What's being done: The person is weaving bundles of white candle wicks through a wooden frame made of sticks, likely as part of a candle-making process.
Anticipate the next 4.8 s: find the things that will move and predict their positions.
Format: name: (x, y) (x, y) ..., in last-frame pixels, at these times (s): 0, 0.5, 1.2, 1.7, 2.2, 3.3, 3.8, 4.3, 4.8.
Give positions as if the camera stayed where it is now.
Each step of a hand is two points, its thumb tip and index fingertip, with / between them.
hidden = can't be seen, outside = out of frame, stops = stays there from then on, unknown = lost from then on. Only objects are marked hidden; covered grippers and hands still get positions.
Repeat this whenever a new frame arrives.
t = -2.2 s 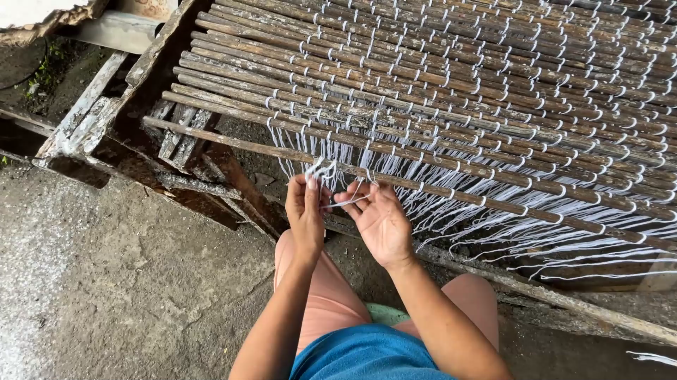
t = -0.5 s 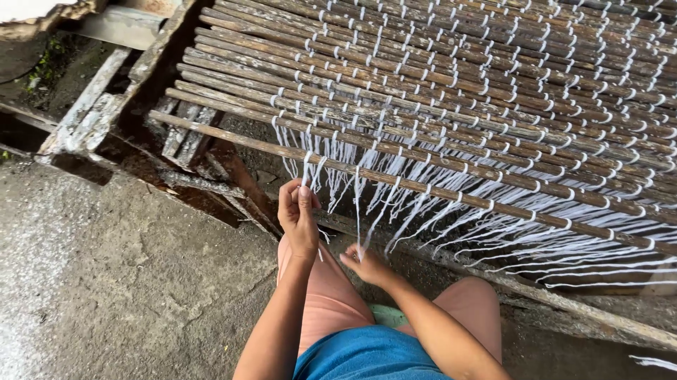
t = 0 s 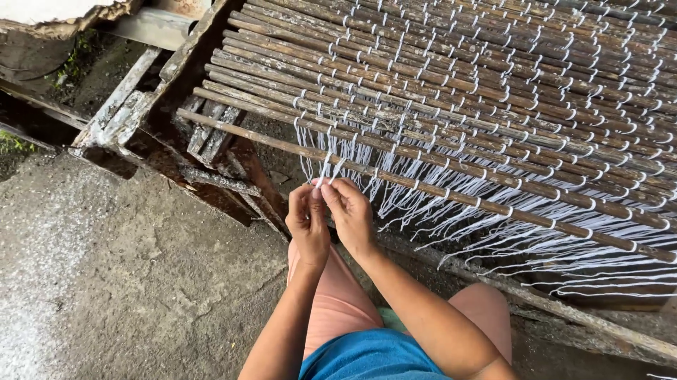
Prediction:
wooden stick with spaced white wicks: (423, 187) (423, 187) (423, 187) (423, 187) (423, 187) (423, 187) (501, 183) (449, 194) hidden
small bunch of white wicks: (323, 179) (295, 173) (291, 174) (281, 165) (276, 157) hidden hidden hidden hidden
left hand: (316, 189)/(320, 186) (293, 177)/(294, 176) (279, 188)/(286, 187) (265, 172)/(275, 170) (272, 164)/(280, 164) unknown
right hand: (323, 185)/(314, 180) (327, 221)/(320, 226) (287, 184)/(285, 182) (310, 178)/(299, 185) (330, 182)/(317, 187) outside outside outside outside

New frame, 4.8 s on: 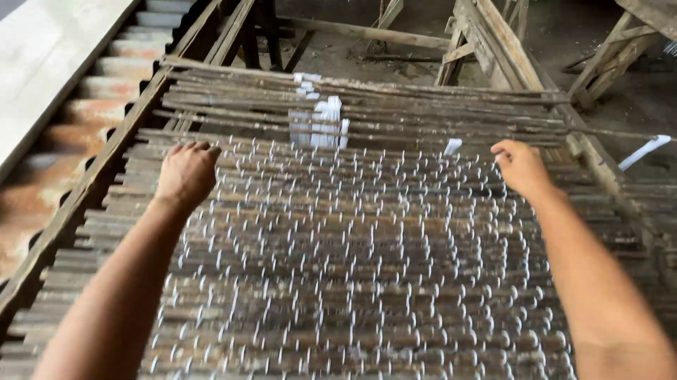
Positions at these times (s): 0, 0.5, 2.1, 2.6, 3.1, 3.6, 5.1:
batch of wooden sticks hung with wicks: (354, 185) (354, 185) (374, 179) (356, 198) (362, 214) (363, 187) (355, 197)
left hand: (201, 164)/(217, 158) (220, 135)/(220, 144) unknown
right hand: (501, 156)/(493, 150) (505, 146)/(498, 152) (583, 240)/(564, 213) (580, 232)/(560, 202) (584, 260)/(570, 228) (578, 242)/(564, 213) outside

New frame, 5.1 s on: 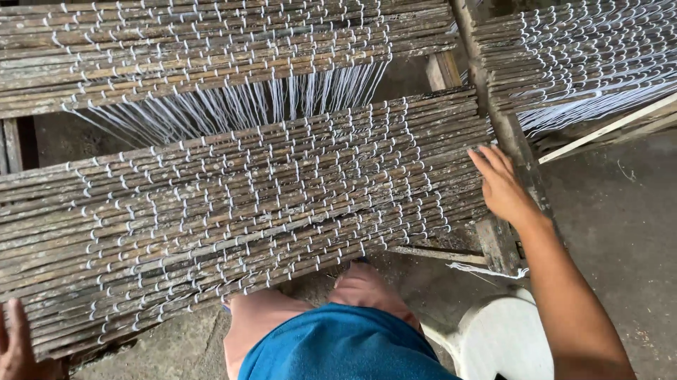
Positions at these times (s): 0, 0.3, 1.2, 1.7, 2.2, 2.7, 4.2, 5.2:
small batch of wooden sticks hung with wicks: (249, 158) (253, 160) (268, 161) (266, 149) (261, 152) (266, 149) (260, 150) (245, 125)
left hand: (59, 357)/(18, 298) (35, 248)/(45, 226) (48, 243)/(52, 219) (47, 223)/(52, 207) (50, 235)/(53, 215) (59, 225)/(60, 210) (59, 231)/(56, 208) (34, 206)/(43, 180)
right hand: (485, 185)/(469, 151) (452, 142)/(446, 129) (454, 125)/(453, 119) (453, 127)/(451, 118) (453, 129)/(452, 121) (452, 126)/(453, 119) (452, 126)/(452, 119) (440, 106)/(438, 97)

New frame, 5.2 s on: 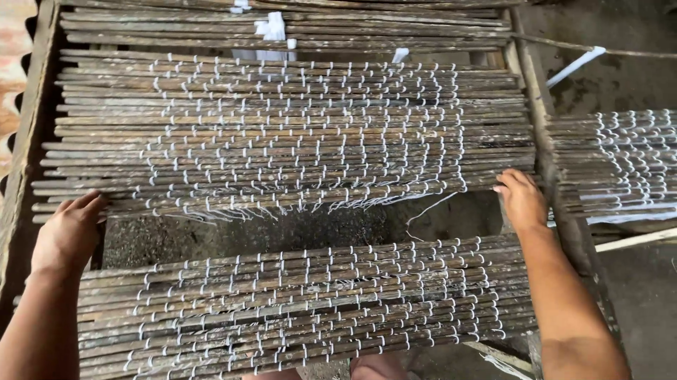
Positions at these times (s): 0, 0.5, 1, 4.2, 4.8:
long wooden stick with a wick bundle: hidden hidden hidden outside (309, 356)
thick bundle of white wicks: hidden hidden hidden outside (279, 358)
batch of wooden sticks hung with wicks: (312, 306) (312, 306) (311, 301) (304, 281) (304, 281)
right hand: (499, 187)/(498, 178) (557, 252)/(545, 208) (527, 319)/(519, 268) (388, 329)/(374, 318) (388, 304)/(388, 299)

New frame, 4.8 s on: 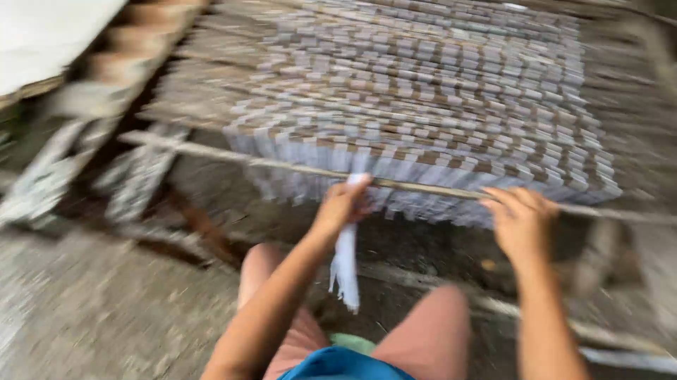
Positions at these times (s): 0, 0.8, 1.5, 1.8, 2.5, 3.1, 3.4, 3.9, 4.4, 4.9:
long wooden stick with a wick bundle: (402, 186) (421, 180) stops
thick bundle of white wicks: (347, 237) (363, 218) (358, 216) (357, 212) (356, 215) (356, 214) (349, 210) (353, 209) (352, 205) (331, 203)
left hand: (369, 181)/(365, 195) (366, 205)/(358, 195) (362, 200)/(364, 200) (360, 199)/(358, 198) (364, 203)/(365, 207) (364, 222)/(361, 221) (349, 215)/(348, 220) (367, 221)/(360, 219) (379, 208)/(369, 212) (366, 201)/(347, 208)
right hand: (484, 200)/(486, 190) (433, 218)/(427, 214) (371, 192)/(370, 189) (380, 195)/(380, 192) (363, 204)/(365, 201) (359, 215)/(362, 208) (373, 218)/(374, 215) (367, 232)/(368, 203) (374, 204)/(371, 202) (357, 214)/(362, 183)

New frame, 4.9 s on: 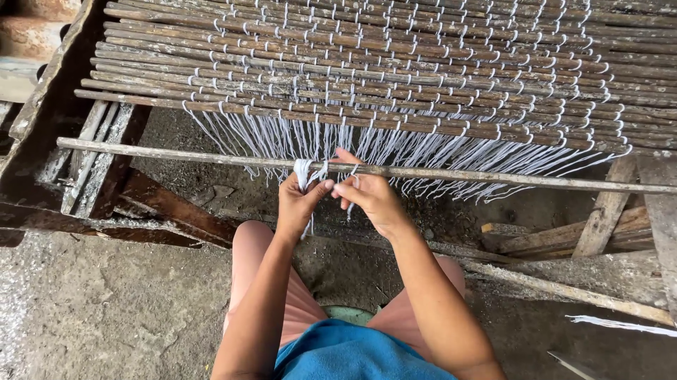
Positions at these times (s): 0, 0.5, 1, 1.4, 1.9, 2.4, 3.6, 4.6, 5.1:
thick bundle of white wicks: (304, 182) (291, 175) (287, 163) (288, 160) (283, 162) (295, 164) (291, 159) (282, 159) (281, 160)
left hand: (343, 176)/(322, 185) (280, 143)/(282, 161) (278, 139)/(280, 152) (277, 139)/(276, 156) (275, 141)/(274, 154) (299, 162)/(293, 149) (300, 162)/(302, 159) (289, 157)/(289, 149) (292, 157)/(292, 155)
right hand: (335, 190)/(340, 155) (347, 166)/(343, 165) (398, 171)/(390, 171) (551, 179)/(534, 184) (601, 180)/(567, 187) (406, 238)/(410, 248) (306, 163)/(309, 149) (546, 173)/(528, 179) (437, 211)/(433, 215)

